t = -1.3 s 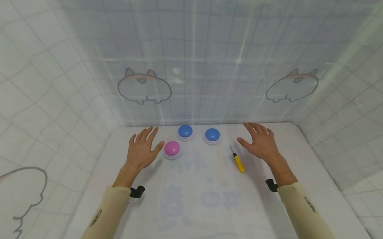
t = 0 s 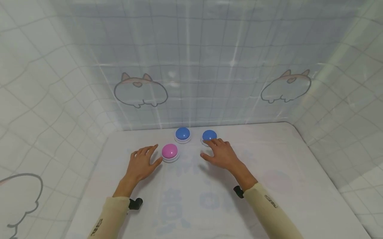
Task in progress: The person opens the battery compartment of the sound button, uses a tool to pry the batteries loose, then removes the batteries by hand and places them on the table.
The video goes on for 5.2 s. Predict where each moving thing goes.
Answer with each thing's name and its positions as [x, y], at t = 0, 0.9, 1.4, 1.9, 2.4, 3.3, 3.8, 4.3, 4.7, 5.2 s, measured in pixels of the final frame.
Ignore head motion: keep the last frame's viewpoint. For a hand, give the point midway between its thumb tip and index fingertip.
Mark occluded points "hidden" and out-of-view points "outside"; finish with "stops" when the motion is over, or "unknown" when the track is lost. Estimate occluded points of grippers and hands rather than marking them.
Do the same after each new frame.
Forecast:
pink sound button with white base: [170, 153] [170, 153] [170, 153] [170, 153] [170, 154] [178, 152] [182, 151] [184, 151] [184, 151] [186, 154]
left hand: [154, 153] [158, 155] [160, 157] [159, 157] [160, 159] [165, 156] [169, 155] stops
right hand: [197, 149] [177, 155] [171, 155] [169, 156] [169, 157] [175, 155] [180, 156] [183, 156] stops

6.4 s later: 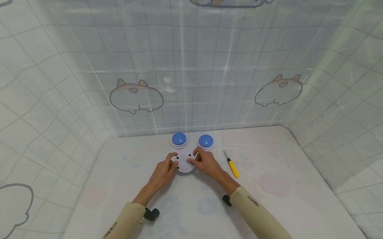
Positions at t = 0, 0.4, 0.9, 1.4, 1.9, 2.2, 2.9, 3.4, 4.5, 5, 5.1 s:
pink sound button with white base: [185, 162] [187, 163] [191, 166] [195, 171] [198, 177] [199, 178] [199, 178] stops
small white battery cover: [186, 167] [188, 169] [192, 170] [197, 176] [199, 183] stops
left hand: [172, 160] [174, 161] [179, 164] [185, 170] [190, 179] [192, 181] stops
right hand: [185, 160] [187, 161] [191, 163] [195, 168] [198, 174] [198, 175] [197, 176] [195, 182] [194, 185] stops

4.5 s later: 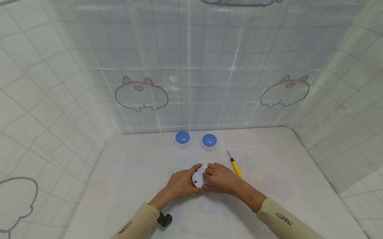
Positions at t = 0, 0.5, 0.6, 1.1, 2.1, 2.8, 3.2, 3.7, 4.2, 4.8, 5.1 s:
small white battery cover: [200, 183] [200, 183] [200, 183] [200, 182] [201, 182] [202, 182] [204, 181] [213, 179] [223, 175] [240, 168] [246, 165]
right hand: [197, 184] [198, 186] [198, 186] [198, 187] [198, 187] [200, 189] [201, 187] [205, 182] [213, 177] [231, 170] [237, 166]

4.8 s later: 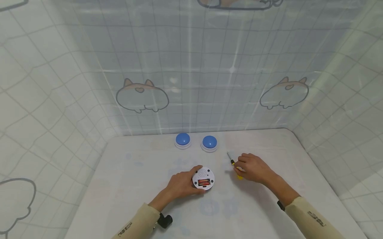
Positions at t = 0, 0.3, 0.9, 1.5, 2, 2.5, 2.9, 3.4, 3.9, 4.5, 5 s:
small white battery cover: [240, 169] [246, 165] [258, 160] stops
right hand: [231, 171] [238, 168] [252, 163] [256, 163] [256, 162] [248, 162] [238, 165] [231, 170] [231, 170] [232, 169] [231, 166]

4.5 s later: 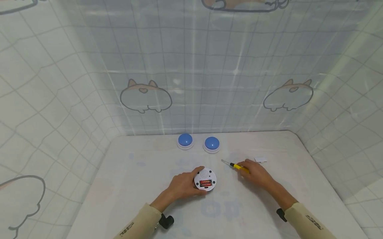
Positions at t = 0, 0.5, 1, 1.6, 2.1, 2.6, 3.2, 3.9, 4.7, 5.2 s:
yellow-handled screwdriver: [238, 167] [237, 166] [232, 172] [230, 176] [228, 176] [226, 176] [227, 176] [230, 177] stops
right hand: [234, 170] [234, 167] [226, 175] [223, 180] [222, 181] [219, 181] [220, 181] [222, 180] stops

